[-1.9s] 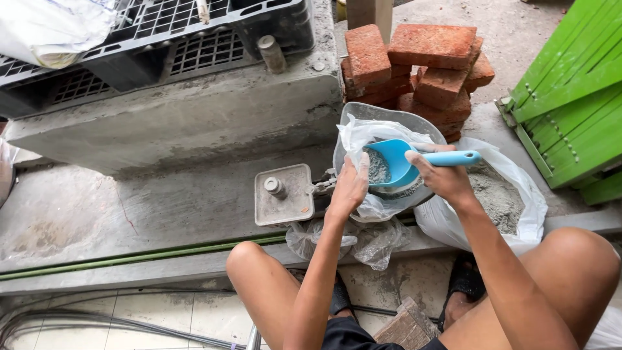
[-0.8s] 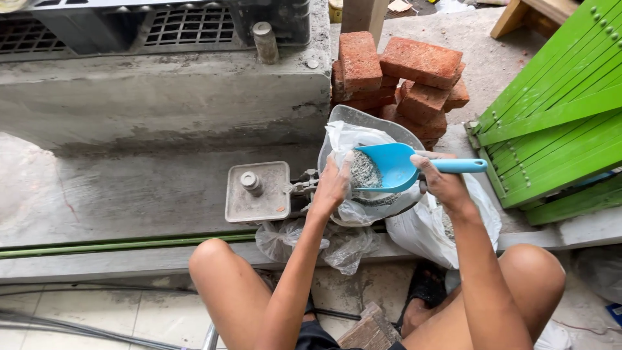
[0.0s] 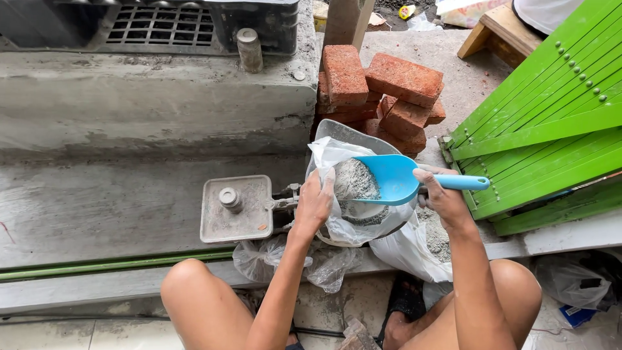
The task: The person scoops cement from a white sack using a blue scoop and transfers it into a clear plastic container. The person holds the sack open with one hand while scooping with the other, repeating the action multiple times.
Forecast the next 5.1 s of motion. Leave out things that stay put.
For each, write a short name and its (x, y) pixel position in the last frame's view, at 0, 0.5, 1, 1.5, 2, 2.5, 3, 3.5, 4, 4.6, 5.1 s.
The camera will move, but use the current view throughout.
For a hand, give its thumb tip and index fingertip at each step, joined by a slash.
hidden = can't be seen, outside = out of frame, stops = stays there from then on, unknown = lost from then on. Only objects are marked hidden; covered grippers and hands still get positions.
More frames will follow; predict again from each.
blue plastic scoop: (400, 180) (415, 174) (415, 184) (408, 191) (424, 195) (422, 199) (430, 196) (418, 190) (407, 204) (494, 199) (486, 236)
white cement sack: (423, 241) (423, 241) (423, 241) (423, 241) (423, 241) (423, 241) (423, 241) (423, 241) (423, 241) (423, 241) (431, 226)
left hand: (333, 169)/(332, 171) (314, 166)/(324, 174) (323, 170)/(325, 185) (335, 166)/(316, 125) (354, 157)/(358, 145) (358, 144)/(396, 130) (366, 131)/(381, 139) (363, 194)/(313, 174) (329, 232)/(319, 223) (461, 260)/(459, 257) (429, 280)/(429, 269)
right hand: (413, 171)/(407, 170) (434, 166)/(427, 167) (427, 177)/(424, 168) (419, 195)/(418, 167) (435, 204)/(434, 173) (438, 211)/(440, 178) (452, 204)/(451, 172) (428, 196)/(434, 169) (418, 207)/(419, 180) (526, 204)/(527, 184) (495, 233)/(503, 227)

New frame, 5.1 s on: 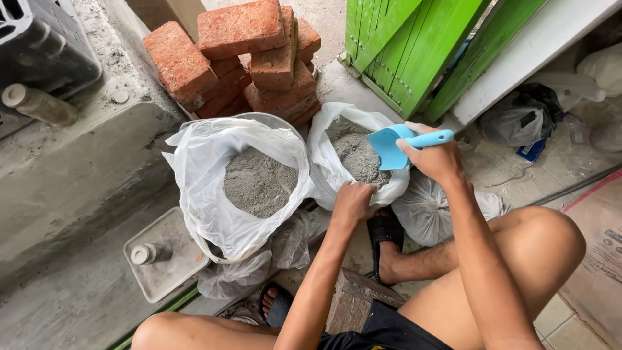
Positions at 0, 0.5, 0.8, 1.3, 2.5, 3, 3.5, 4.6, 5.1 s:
blue plastic scoop: (396, 146) (386, 155) (381, 160) (377, 166) (392, 162) (395, 159) (401, 156) (417, 143) (393, 115)
white cement sack: (358, 156) (357, 154) (356, 155) (357, 152) (358, 152) (357, 154) (357, 156) (363, 161) (348, 179)
left hand: (378, 207)/(374, 196) (354, 206)/(361, 197) (351, 197)/(356, 195) (369, 207)/(369, 196) (374, 199)/(373, 193) (378, 196)/(380, 197) (383, 198)/(376, 194) (350, 173)/(355, 169) (275, 171)/(266, 168)
right hand: (399, 140)/(407, 127) (387, 147)/(393, 137) (387, 154)/(390, 146) (376, 160)/(380, 155) (407, 150)/(410, 153) (412, 147)/(414, 151) (419, 146)/(419, 152) (442, 131)/(441, 146) (427, 100)/(425, 111)

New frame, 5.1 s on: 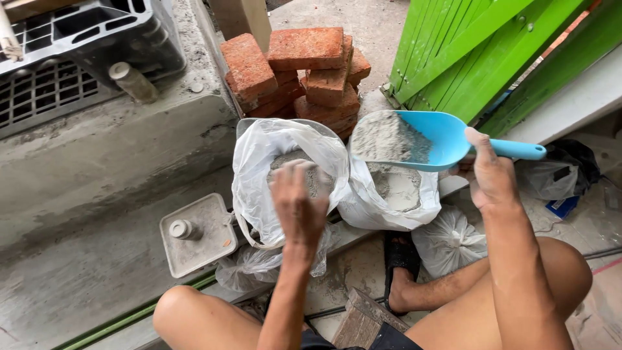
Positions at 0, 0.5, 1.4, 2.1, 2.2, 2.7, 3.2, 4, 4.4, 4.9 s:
blue plastic scoop: (432, 141) (345, 163) (312, 179) (310, 176) (310, 176) (289, 184) (290, 189) (318, 182) (315, 184) (313, 175)
translucent white plastic bag of cement: (287, 175) (287, 189) (294, 188) (288, 184) (288, 185) (287, 193) (283, 191) (292, 185) (290, 174) (292, 181)
left hand: (321, 170)/(314, 166) (252, 200)/(237, 183) (260, 150)/(258, 150) (250, 139)/(251, 142) (253, 140)/(250, 142) (248, 185)/(241, 183) (231, 187)/(233, 181) (284, 216)/(278, 216) (296, 203)/(291, 206) (272, 196)/(264, 208)
right hand: (468, 132)/(463, 142) (358, 151)/(361, 151) (312, 171)/(320, 157) (307, 180)/(311, 159) (303, 181)/(308, 158) (290, 181)/(297, 158) (287, 188)/(296, 166) (319, 180)/(327, 157) (317, 181)/(325, 159) (313, 173)/(319, 150)

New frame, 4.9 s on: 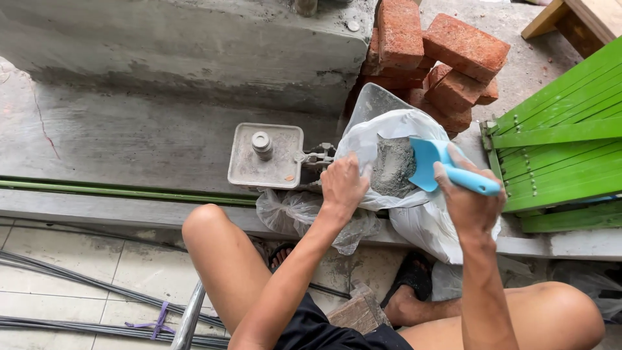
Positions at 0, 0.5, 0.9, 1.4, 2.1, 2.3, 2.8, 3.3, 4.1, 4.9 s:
blue plastic scoop: (434, 165) (427, 173) (429, 171) (423, 168) (414, 170) (413, 171) (410, 172) (411, 174) (416, 174) (443, 168)
left hand: (370, 163)/(355, 169) (354, 154)/(349, 158) (360, 153)/(363, 138) (357, 152)/(355, 126) (363, 149)/(355, 147) (363, 144)/(357, 149) (376, 150)/(372, 152) (367, 144)/(365, 148) (370, 145)/(369, 146) (360, 136)/(344, 131)
right hand: (437, 164)/(454, 146) (431, 173)/(445, 156) (435, 167)/(451, 158) (430, 163)/(443, 158) (428, 164)/(435, 156) (426, 166)/(432, 159) (423, 168)/(428, 162) (424, 169)/(430, 161) (432, 167)/(432, 158) (475, 168)/(477, 163)

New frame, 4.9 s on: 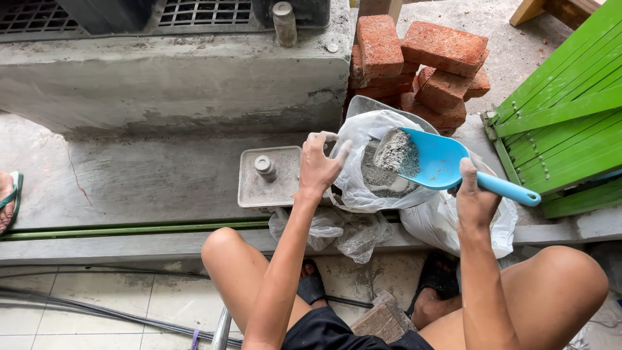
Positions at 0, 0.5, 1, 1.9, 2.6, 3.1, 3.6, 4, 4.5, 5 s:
blue plastic scoop: (437, 162) (434, 166) (429, 171) (431, 174) (430, 172) (414, 168) (391, 158) (393, 163) (431, 154) (428, 167)
left hand: (351, 144)/(336, 141) (359, 154)/(352, 160) (355, 151)/(350, 156) (352, 151)/(351, 156) (352, 154)/(349, 158) (346, 148)/(345, 153) (357, 144)/(351, 150) (357, 148)/(351, 155) (365, 165)/(343, 169) (367, 173)/(361, 175)
right hand: (467, 157)/(470, 153) (461, 160)/(467, 155) (449, 167)/(457, 159) (456, 171)/(460, 163) (446, 173)/(454, 160) (415, 177)/(424, 150) (390, 178)/(383, 150) (392, 185)/(385, 156) (431, 157)/(437, 131) (433, 160)/(442, 148)

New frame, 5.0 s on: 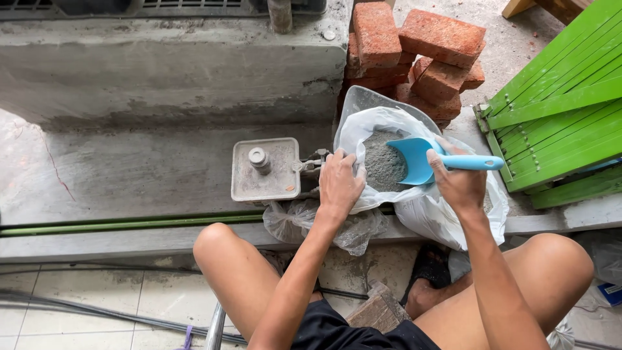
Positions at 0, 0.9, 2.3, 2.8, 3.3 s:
blue plastic scoop: (423, 160) (403, 167) (409, 161) (413, 158) (444, 156)
translucent white plastic bag of cement: (384, 158) (383, 160) (373, 160) (375, 161) (363, 148)
left hand: (361, 167)/(355, 169) (367, 162)/(361, 167) (356, 160)/(348, 170) (350, 155)/(346, 163) (375, 173)/(373, 167)
right hand: (428, 153)/(436, 142) (413, 159)/(416, 151) (430, 153)/(433, 145) (439, 152)/(440, 146) (472, 152)/(476, 146)

